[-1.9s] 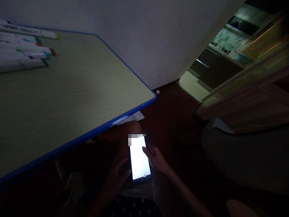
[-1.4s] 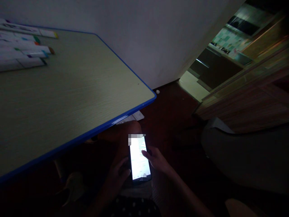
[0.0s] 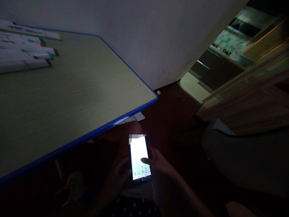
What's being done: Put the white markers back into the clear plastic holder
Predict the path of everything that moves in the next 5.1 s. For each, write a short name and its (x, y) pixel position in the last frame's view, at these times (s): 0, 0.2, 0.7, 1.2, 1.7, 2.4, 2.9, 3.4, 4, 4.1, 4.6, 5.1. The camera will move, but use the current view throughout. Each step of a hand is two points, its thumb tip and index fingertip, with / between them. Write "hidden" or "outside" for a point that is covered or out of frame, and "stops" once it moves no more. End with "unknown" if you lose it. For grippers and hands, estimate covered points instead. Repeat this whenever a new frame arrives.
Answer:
black smartphone: (140, 159) (140, 159) (140, 158) (134, 157) (116, 153) (127, 154) (115, 154) (115, 155) (121, 156) (122, 157) (128, 159) (141, 162)
left hand: (131, 169)/(131, 158) (131, 169)/(131, 159) (131, 169)/(131, 159) (127, 167)/(123, 151) (112, 163)/(111, 146) (122, 168)/(115, 150) (110, 163)/(108, 143) (111, 167)/(110, 145) (115, 172)/(110, 150) (116, 173)/(111, 149) (121, 174)/(121, 148) (134, 168)/(131, 152)
right hand: (141, 157)/(140, 152) (143, 150)/(142, 154) (144, 152)/(142, 149) (140, 154)/(136, 146) (122, 163)/(121, 143) (126, 144)/(126, 133) (121, 151)/(119, 142) (116, 161)/(118, 133) (128, 149)/(127, 137) (125, 151)/(127, 136) (129, 171)/(134, 136) (144, 152)/(149, 137)

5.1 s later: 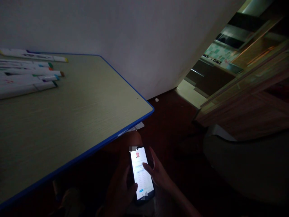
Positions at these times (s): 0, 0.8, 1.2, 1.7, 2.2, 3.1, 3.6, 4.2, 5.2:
right hand: (145, 164)/(149, 148) (140, 180)/(144, 157) (142, 180)/(143, 157) (144, 177)/(144, 154) (144, 175)/(144, 155) (143, 177)/(144, 155) (144, 177)/(144, 155) (143, 178)/(144, 154) (143, 184)/(143, 153)

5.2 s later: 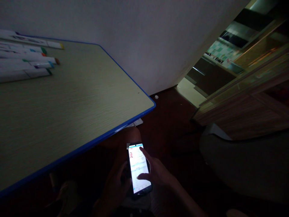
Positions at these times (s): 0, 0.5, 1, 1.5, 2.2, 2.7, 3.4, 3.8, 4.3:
right hand: (140, 179)/(141, 148) (142, 168)/(145, 145) (142, 179)/(142, 151) (143, 168)/(140, 155) (142, 169)/(140, 154) (142, 172)/(146, 148) (146, 165)/(145, 148) (145, 161)/(141, 151) (141, 165)/(141, 151)

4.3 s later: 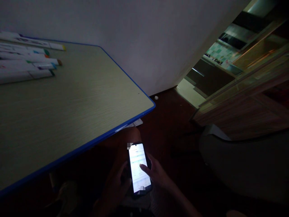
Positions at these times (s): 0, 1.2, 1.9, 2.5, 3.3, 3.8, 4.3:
left hand: (129, 177)/(127, 161) (129, 177)/(127, 162) (129, 177)/(128, 161) (129, 177)/(127, 161) (130, 177)/(127, 162) (134, 179)/(134, 162) (132, 179)/(132, 163)
right hand: (141, 165)/(141, 151) (143, 163)/(140, 152) (143, 162)/(140, 153) (145, 161)/(141, 153) (141, 196)/(143, 155) (136, 178)/(143, 153) (135, 170)/(144, 151)

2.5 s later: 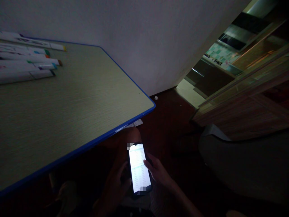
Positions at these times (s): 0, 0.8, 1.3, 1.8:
left hand: (129, 177)/(127, 161) (129, 177)/(127, 162) (134, 179)/(133, 162) (132, 179)/(132, 163)
right hand: (144, 161)/(141, 153) (141, 195)/(143, 155) (136, 178)/(143, 153) (134, 170)/(143, 151)

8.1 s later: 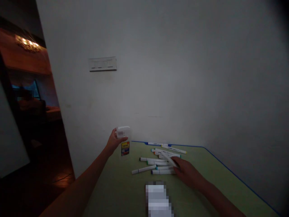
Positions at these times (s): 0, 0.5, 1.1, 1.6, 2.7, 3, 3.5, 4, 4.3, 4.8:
clear plastic marker holder: (124, 142) (118, 155) (120, 156) (121, 156) (120, 156) (120, 156) (122, 156) (123, 158) (127, 156) (128, 163)
white marker with dark end: (169, 159) (117, 153) (120, 159) (115, 160) (129, 138) (128, 136) (130, 131) (128, 132) (139, 127) (138, 124)
left hand: (127, 137)/(121, 130) (121, 151)/(118, 141) (119, 157)/(118, 143) (119, 156)/(119, 141) (121, 156)/(116, 138) (121, 154)/(114, 136) (122, 156)/(118, 139) (124, 158)/(121, 143) (125, 161)/(119, 140) (128, 163)/(123, 142)
right hand: (175, 168)/(170, 163) (122, 151)/(114, 140) (121, 152)/(115, 143) (117, 151)/(113, 145) (119, 145)/(121, 143) (118, 145)/(123, 144) (119, 138)/(124, 140) (120, 146)/(123, 144) (127, 123)/(133, 130) (133, 119)/(136, 126)

